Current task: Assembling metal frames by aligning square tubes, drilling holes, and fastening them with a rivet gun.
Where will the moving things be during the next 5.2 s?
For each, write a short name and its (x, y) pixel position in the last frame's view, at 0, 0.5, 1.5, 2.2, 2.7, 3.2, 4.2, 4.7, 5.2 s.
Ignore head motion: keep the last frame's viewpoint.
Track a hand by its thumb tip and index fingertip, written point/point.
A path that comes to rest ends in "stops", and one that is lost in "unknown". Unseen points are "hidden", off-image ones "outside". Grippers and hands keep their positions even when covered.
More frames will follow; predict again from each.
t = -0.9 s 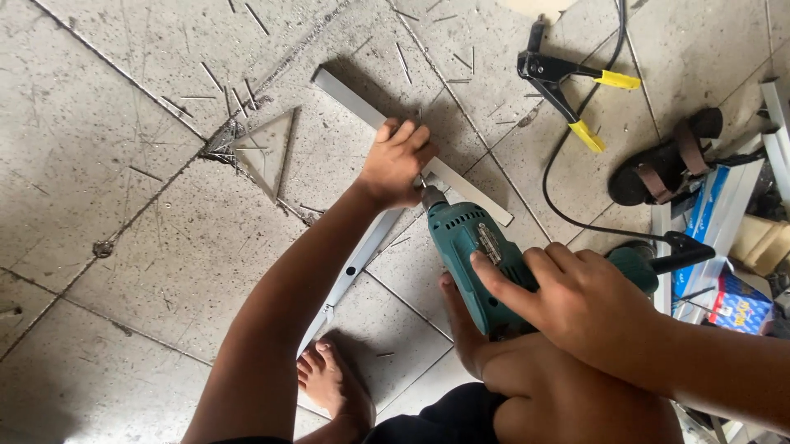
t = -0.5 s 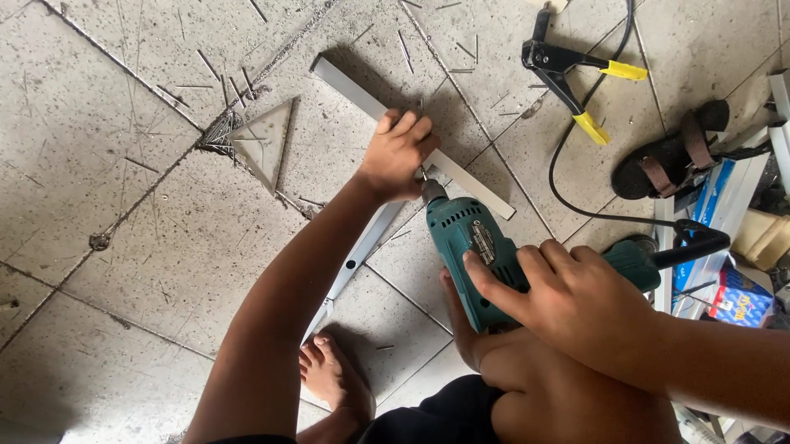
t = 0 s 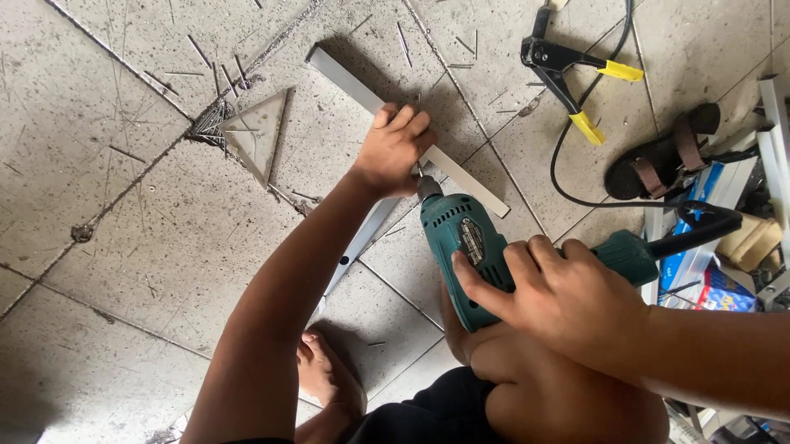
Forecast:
teal electric drill: (469, 253) (468, 236) (611, 205) (580, 190) stops
black rivet gun with yellow handles: (565, 72) (565, 72) (565, 72) (560, 75) (422, 126) (416, 223) (406, 247) (464, 185) (447, 185)
aluminium square-tube frame with crossbars: (363, 237) (359, 229) (309, 218) stops
left hand: (419, 178)/(428, 139) (417, 177)/(428, 140) (445, 171)/(434, 129) (494, 205)/(481, 178) (443, 120)/(433, 105) (446, 220)/(435, 189) (444, 242)/(423, 214) (474, 196)/(450, 176) (439, 142)/(452, 149)
right hand: (522, 272)/(459, 250) (507, 247)/(455, 229) (610, 233)/(606, 216) (552, 112)/(565, 49) outside unknown

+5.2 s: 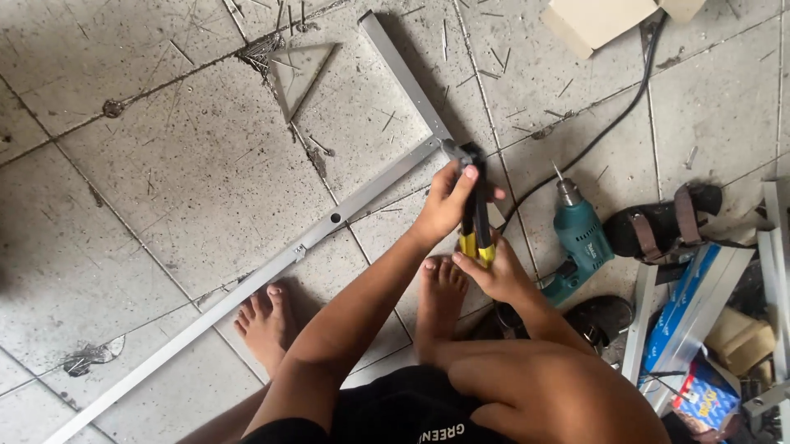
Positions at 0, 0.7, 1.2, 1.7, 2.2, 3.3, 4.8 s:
black rivet gun with yellow handles: (474, 203) (457, 191) (461, 189) (471, 190) (472, 193) (538, 183) hidden
aluminium square-tube frame with crossbars: (343, 213) (343, 213) (343, 213) (343, 213) (343, 213) (343, 213) (213, 267)
left hand: (479, 167)/(485, 177) (462, 152)/(472, 170) (460, 153)/(476, 178) (462, 154)/(488, 183) (458, 158)/(485, 185) (534, 218)/(527, 188) (103, 331)/(80, 322)
right hand: (460, 261)/(461, 246) (456, 242)/(471, 237) (461, 231)/(471, 239) (469, 241)/(483, 245) (469, 243)/(483, 246) (564, 269)/(556, 262) (416, 212)/(419, 195)

